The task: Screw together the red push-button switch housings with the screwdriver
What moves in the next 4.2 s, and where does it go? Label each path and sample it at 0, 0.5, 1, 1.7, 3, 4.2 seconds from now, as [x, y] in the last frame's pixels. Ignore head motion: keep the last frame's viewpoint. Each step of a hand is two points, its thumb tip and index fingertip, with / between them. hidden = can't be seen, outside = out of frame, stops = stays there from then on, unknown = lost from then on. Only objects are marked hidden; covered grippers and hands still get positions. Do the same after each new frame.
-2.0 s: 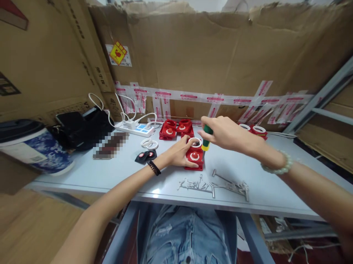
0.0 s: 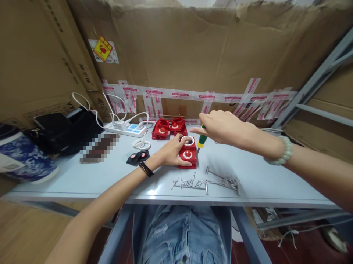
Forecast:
green and yellow screwdriver: [202, 139] [202, 138] [200, 136] [205, 136] [213, 121] [199, 163]
right hand: [198, 129]/[204, 126] [197, 136]/[197, 128] [199, 138]/[196, 131] [200, 138]/[198, 129] [209, 118]/[205, 105] [194, 166]/[197, 167]

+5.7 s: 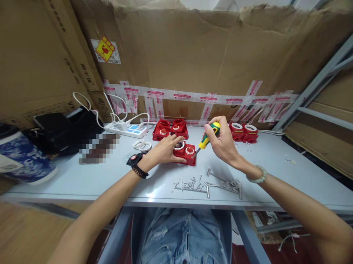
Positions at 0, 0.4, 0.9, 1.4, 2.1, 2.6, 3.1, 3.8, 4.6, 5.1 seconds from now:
right hand: [205, 126]/[210, 125] [207, 125]/[212, 124] [208, 124]/[213, 124] [197, 126]/[207, 129] [197, 139]/[199, 132] [195, 135]/[199, 128] [198, 133]/[200, 129] [200, 135]/[193, 127] [199, 131]/[199, 126] [198, 128]/[201, 119]

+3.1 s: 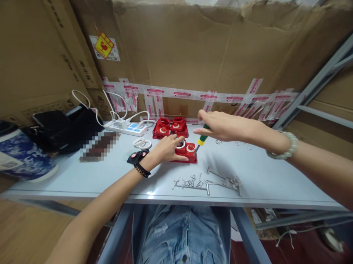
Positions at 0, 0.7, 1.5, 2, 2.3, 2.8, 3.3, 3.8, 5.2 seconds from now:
green and yellow screwdriver: [203, 136] [200, 134] [202, 135] [202, 135] [203, 135] [207, 122] [205, 140] [212, 136] [218, 133]
red switch housing cover: [186, 147] [186, 147] [185, 148] [186, 148] [186, 148] [186, 148] [186, 148] [185, 146] [198, 131]
white plastic ring: [180, 144] [180, 143] [180, 144] [180, 144] [180, 144] [180, 144] [180, 142] [180, 141] [194, 124]
left hand: [189, 158]/[184, 139] [189, 159]/[184, 139] [189, 159]/[185, 139] [189, 159]/[184, 140] [189, 159]/[184, 139] [189, 159]/[184, 139] [189, 156]/[186, 134] [200, 175]/[192, 172] [181, 150]/[186, 145]
right hand: [198, 131]/[200, 126] [200, 133]/[193, 125] [199, 129]/[199, 124] [198, 126]/[201, 116] [202, 137]/[197, 123] [205, 121]/[202, 111] [204, 137]/[203, 130] [211, 132]/[211, 124] [202, 141]/[202, 130]

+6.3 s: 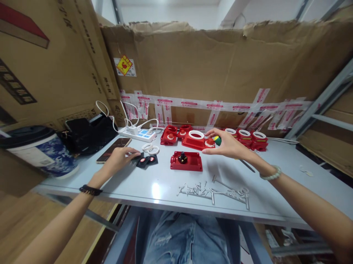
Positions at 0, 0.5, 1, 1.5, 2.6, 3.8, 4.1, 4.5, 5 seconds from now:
green and yellow screwdriver: [220, 142] [221, 143] [222, 143] [223, 144] [223, 145] [211, 158] [229, 172] [260, 218] [248, 199]
red switch housing cover: [199, 141] [201, 142] [201, 143] [203, 144] [203, 146] [196, 163] [203, 176] [212, 191] [213, 165]
white plastic ring: [196, 134] [198, 135] [199, 136] [200, 138] [200, 140] [187, 160] [190, 174] [196, 187] [200, 157]
black square switch plate: [134, 157] [149, 157] [135, 155] [151, 158] [158, 157] hidden hidden [155, 158] [155, 158]
left hand: [141, 154]/[140, 155] [153, 161]/[157, 154] [143, 156]/[142, 154] [157, 157]/[158, 155] [154, 163]/[154, 164] [191, 171]/[192, 154] [200, 193]/[194, 169] [204, 216]/[198, 183] [208, 168]/[205, 152]
right hand: [204, 151]/[206, 138] [206, 152]/[208, 138] [207, 153]/[209, 139] [209, 154]/[209, 139] [209, 157]/[210, 141] [201, 177]/[199, 153] [209, 196]/[207, 156] [224, 182]/[227, 197] [226, 149]/[230, 168]

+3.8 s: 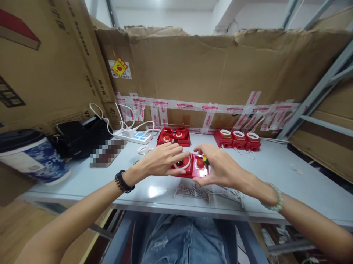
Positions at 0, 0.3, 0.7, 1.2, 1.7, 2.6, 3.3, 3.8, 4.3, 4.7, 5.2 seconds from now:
green and yellow screwdriver: [206, 159] [222, 173] [251, 216] [240, 198] [242, 172] [241, 171] [237, 164] [211, 169] [210, 166] [210, 164] [211, 160]
red switch housing cover: [192, 164] [199, 178] [210, 197] [209, 169] [191, 150] [186, 149] [184, 156] [187, 150] [182, 155] [186, 148] [190, 144]
white plastic ring: [183, 161] [185, 176] [192, 190] [195, 160] [182, 144] [176, 150] [174, 158] [176, 152] [173, 159] [176, 151] [152, 140]
left hand: [187, 172]/[187, 155] [195, 194]/[190, 170] [199, 216]/[192, 184] [202, 169]/[200, 154] [177, 127]/[186, 139] [178, 148]/[177, 144] [172, 145]/[183, 157] [180, 153]/[175, 147] [171, 148]/[182, 156] [184, 161]/[172, 148] [160, 144]/[156, 138]
right hand: [196, 179]/[194, 154] [203, 197]/[202, 157] [218, 182]/[221, 197] [218, 150]/[223, 168] [194, 170]/[201, 174] [196, 165]/[203, 168] [194, 170]/[199, 168] [196, 164]/[203, 165] [194, 165]/[201, 164] [197, 158]/[202, 161] [199, 155]/[206, 157]

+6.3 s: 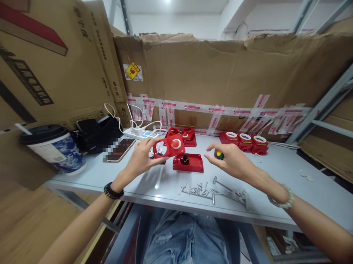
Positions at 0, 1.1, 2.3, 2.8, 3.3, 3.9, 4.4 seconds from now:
green and yellow screwdriver: [220, 155] [206, 158] hidden [238, 140] [210, 152] [226, 154] [227, 145]
red switch housing cover: [169, 147] [193, 156] [201, 135] stops
red switch housing base: [188, 164] [193, 167] [202, 144] stops
red switch housing with white ring: [229, 138] [229, 138] [226, 140] [226, 143] [198, 153] [185, 147] [186, 147]
left hand: [166, 156]/[163, 139] [187, 160]/[189, 143] [183, 161]/[187, 149] [184, 161]/[188, 150] [197, 169]/[202, 140] [187, 161]/[188, 139] [188, 159]/[186, 138]
right hand: [206, 156]/[207, 154] [201, 172]/[195, 150] [224, 140]/[234, 136] [231, 146]/[235, 138] [203, 164]/[198, 149] [220, 141]/[223, 143] [233, 134]/[238, 139]

